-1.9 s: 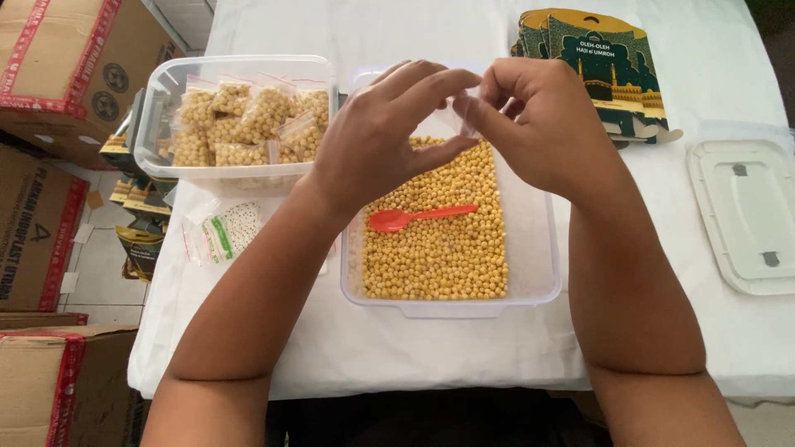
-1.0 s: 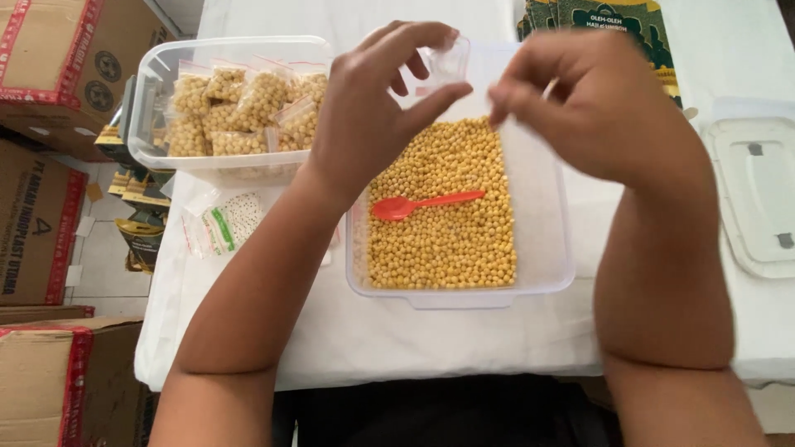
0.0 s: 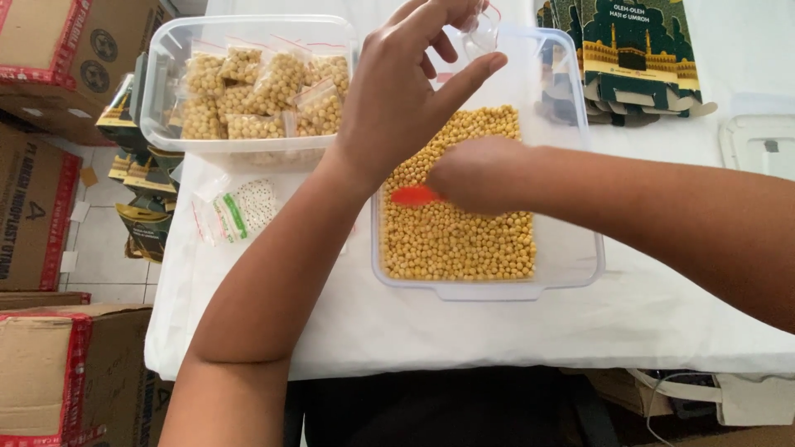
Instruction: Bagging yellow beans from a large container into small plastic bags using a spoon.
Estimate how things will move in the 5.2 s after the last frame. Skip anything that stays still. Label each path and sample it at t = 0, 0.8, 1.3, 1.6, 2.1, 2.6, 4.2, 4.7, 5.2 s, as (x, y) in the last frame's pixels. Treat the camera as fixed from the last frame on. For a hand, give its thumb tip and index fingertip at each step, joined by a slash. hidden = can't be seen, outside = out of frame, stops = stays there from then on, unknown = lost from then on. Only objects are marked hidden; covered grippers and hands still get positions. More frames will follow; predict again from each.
red plastic spoon: (432, 194) (482, 196) (608, 87) (605, 74) (604, 79) (482, 196) (611, 53) (610, 77) (456, 253)
small clear zip bag: (476, 35) (477, 44) (484, 92) (485, 104) (484, 109) (485, 49) (494, 87) (484, 62) (472, 45)
left hand: (499, 59)/(475, 22) (501, 65)/(489, 20) (514, 111)/(508, 72) (520, 124)/(512, 85) (515, 132)/(508, 90) (506, 48)/(492, 33) (529, 110)/(511, 63) (503, 58)/(501, 36) (484, 35)/(487, 5)
right hand: (474, 196)/(462, 200) (489, 185)/(509, 208) (629, 78)/(632, 77) (621, 65)/(627, 59) (614, 69)/(634, 77) (508, 201)/(497, 201) (621, 45)/(631, 47) (649, 91)/(644, 103) (485, 233)/(484, 248)

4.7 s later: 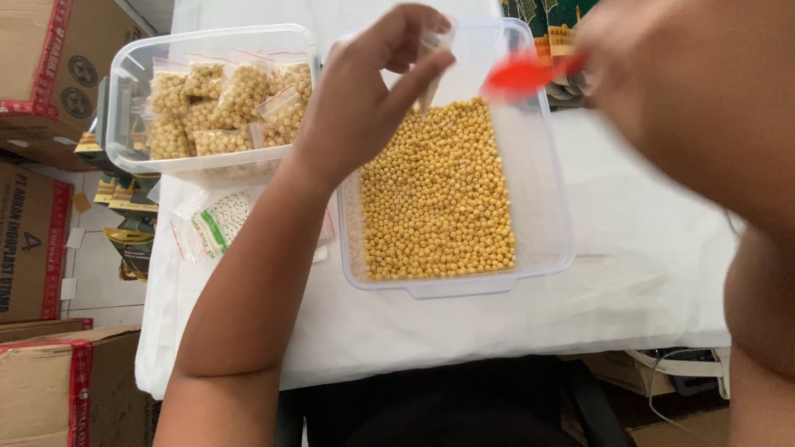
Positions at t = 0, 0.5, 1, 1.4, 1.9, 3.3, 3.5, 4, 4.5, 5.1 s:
red plastic spoon: (551, 70) (429, 253) (492, 156) (516, 108) (551, 42) (442, 243) (462, 209) (497, 142) (545, 49) (439, 225)
small clear zip bag: (431, 65) (415, 49) (419, 60) (440, 88) (431, 76) (426, 55) (428, 60) (437, 85) (435, 79) (427, 63)
left hand: (448, 59)/(445, 37) (424, 39)/(426, 8) (450, 65)/(436, 43) (480, 109)/(458, 64) (458, 84)/(449, 52) (441, 60)/(409, 74) (450, 74)/(439, 49) (470, 106)/(452, 62) (466, 96)/(444, 60) (433, 51)/(434, 37)
right hand: (598, 79)/(596, 91) (459, 231)/(459, 246) (513, 150)/(506, 161) unknown

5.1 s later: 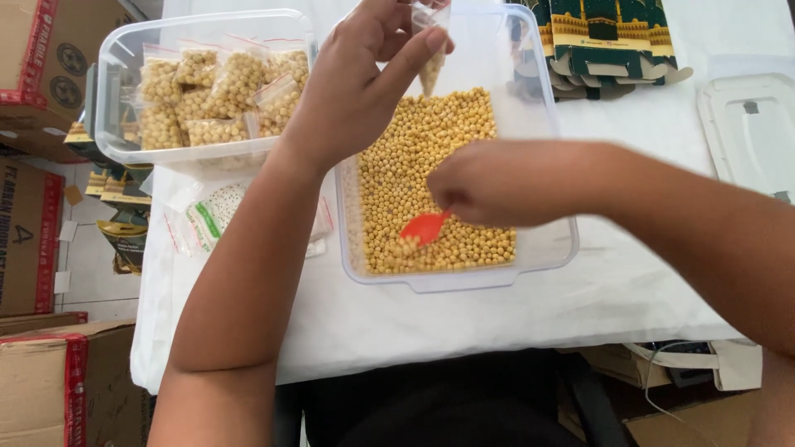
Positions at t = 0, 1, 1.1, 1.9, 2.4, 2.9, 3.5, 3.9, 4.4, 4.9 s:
red plastic spoon: (440, 219) (495, 116) (460, 184) (412, 201) stops
small clear zip bag: (430, 50) (433, 47) (439, 54) (429, 40) (435, 44) (440, 57) (423, 53) outside hidden hidden
left hand: (436, 37)/(437, 23) (465, 55)/(434, 30) (466, 59)/(431, 37) (428, 9)/(416, 14) (420, 7)/(406, 20) (429, 19)/(411, 34) (405, 10)/(392, 24) outside (271, 114)/(278, 85) (291, 233)/(286, 207)
right hand: (455, 208)/(469, 225) (551, 104)/(530, 122) (475, 163)/(492, 180) outside/(463, 11) (461, 2)/(470, 14) (447, 23)/(453, 25) (450, 17)/(458, 23) outside/(462, 6) outside/(447, 28) outside/(443, 31)

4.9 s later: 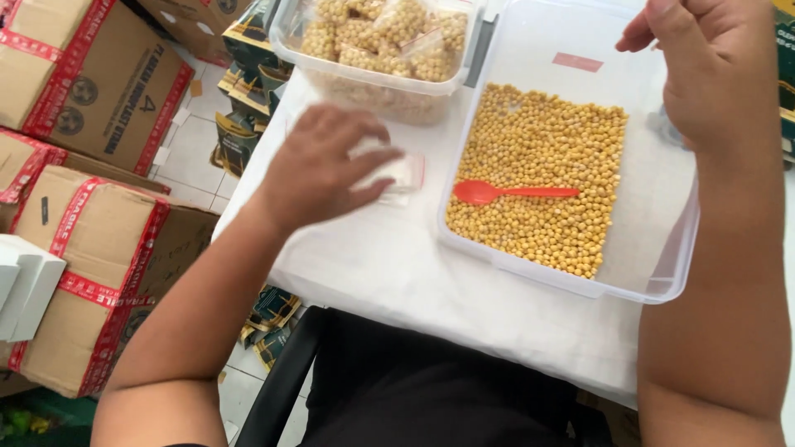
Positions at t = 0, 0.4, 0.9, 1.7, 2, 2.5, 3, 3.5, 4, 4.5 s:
small clear zip bag: hidden (397, 176) (389, 181) (699, 15) (651, 8) outside (647, 27) (631, 56) (652, 47) (628, 70)
left hand: (396, 176)/(405, 150) (391, 198)/(394, 170) (380, 186)/(378, 190) outside outside (655, 24)/(597, 48) (643, 24)/(608, 52) (613, 68)/(598, 66) (655, 73)/outside (659, 116)/(681, 28)
right hand: outside/(625, 35) (648, 2)/(629, 35) (633, 9)/(627, 34) (659, 24)/(662, 36) (651, 16)/(679, 44) (626, 38)/(637, 58) (611, 64)/(622, 70) (641, 64)/(649, 79) (682, 44)/(666, 61) (658, 83)/(658, 92)

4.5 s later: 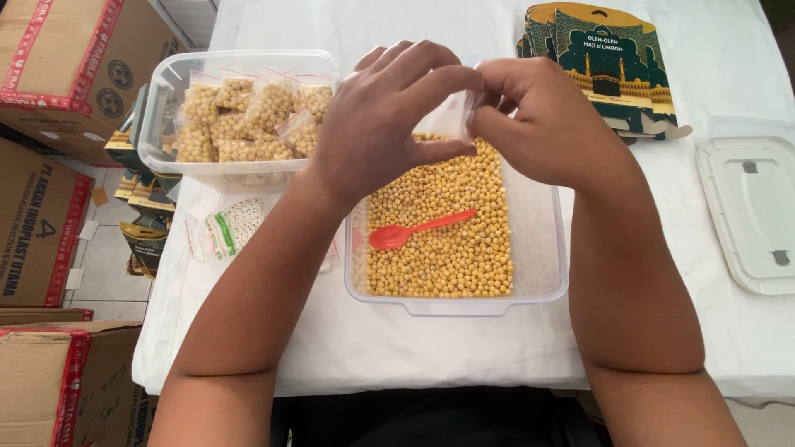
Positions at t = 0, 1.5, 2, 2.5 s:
small clear zip bag: (452, 117) hidden (445, 82) (455, 96)
left hand: (488, 148)/(471, 83) (416, 82)/(408, 93) (437, 101)/(406, 128) (454, 102)/(435, 109)
right hand: (480, 121)/(483, 128) (407, 171)/(408, 189) (449, 111)/(473, 68) (438, 119)/(467, 74)

